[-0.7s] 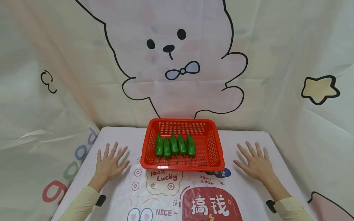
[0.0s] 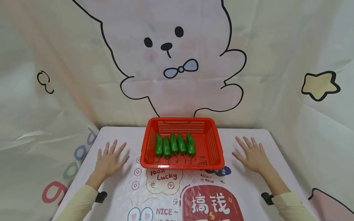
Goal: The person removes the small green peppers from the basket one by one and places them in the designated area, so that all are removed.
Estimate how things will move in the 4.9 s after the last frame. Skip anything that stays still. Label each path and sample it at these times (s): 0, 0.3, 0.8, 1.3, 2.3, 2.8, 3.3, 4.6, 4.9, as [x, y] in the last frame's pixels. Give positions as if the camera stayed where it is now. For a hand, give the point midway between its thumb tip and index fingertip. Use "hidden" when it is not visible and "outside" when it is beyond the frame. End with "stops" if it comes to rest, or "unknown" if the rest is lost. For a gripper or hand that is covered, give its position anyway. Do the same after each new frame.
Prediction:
small green pepper: [191, 144] [191, 144] [191, 144] [191, 144] [191, 144] [191, 144] [191, 144] [190, 146] [188, 137]
left hand: [129, 151] [133, 144] [151, 147] stops
right hand: [238, 147] [235, 137] [220, 131] [207, 130] [196, 128] [192, 133] [191, 135] [187, 139] [188, 130]

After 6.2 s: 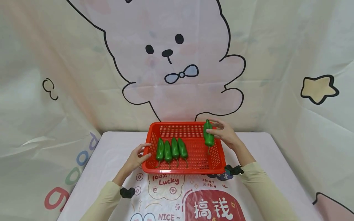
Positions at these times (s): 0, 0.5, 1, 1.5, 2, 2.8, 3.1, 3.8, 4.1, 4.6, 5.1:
small green pepper: [209, 134] [226, 135] [236, 140] [232, 146] stops
right hand: [210, 125] [229, 126] [240, 132] [234, 139] [230, 140] [232, 141] [236, 141] [235, 135] [228, 133] [214, 127] [199, 126]

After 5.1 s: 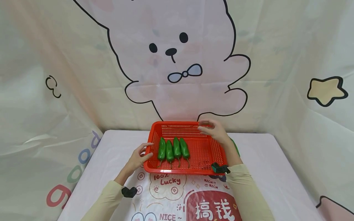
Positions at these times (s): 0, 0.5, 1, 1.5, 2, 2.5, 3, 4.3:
small green pepper: [185, 149] [185, 149] [185, 149] [185, 149] [185, 149] [184, 149] [185, 149] [185, 139]
right hand: [202, 126] [192, 128] [189, 133] [187, 139] [184, 142] [184, 144] [185, 143] [186, 132]

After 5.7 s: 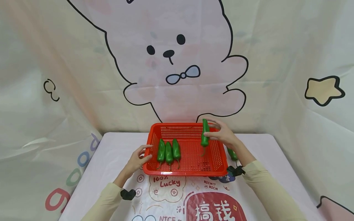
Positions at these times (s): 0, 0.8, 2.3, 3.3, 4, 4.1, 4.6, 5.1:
small green pepper: [205, 133] [229, 134] [243, 147] [240, 148] stops
right hand: [208, 127] [233, 131] [246, 144] [243, 144] [245, 144] [246, 143] [240, 138] [225, 131]

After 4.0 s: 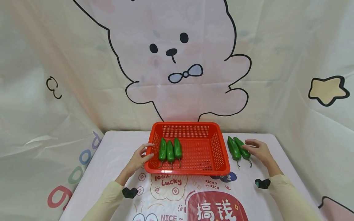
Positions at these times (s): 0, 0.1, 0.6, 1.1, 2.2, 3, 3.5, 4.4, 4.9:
right hand: [247, 143] [248, 143] [242, 138] [227, 130] [196, 128] [183, 136] [181, 139] [177, 144] [179, 144]

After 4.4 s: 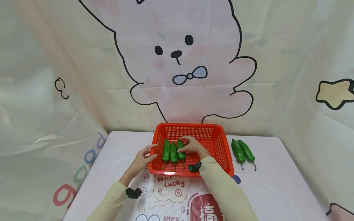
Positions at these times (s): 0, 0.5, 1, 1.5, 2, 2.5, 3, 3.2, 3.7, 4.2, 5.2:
small green pepper: [181, 150] [181, 150] [181, 144] [183, 140] [186, 135] [189, 134] [197, 135] [202, 135] [214, 136] [230, 138] [253, 145]
right hand: [181, 146] [182, 145] [183, 138] [185, 134] [189, 129] [192, 128] [200, 129] [205, 129] [218, 132] [234, 134] [257, 143]

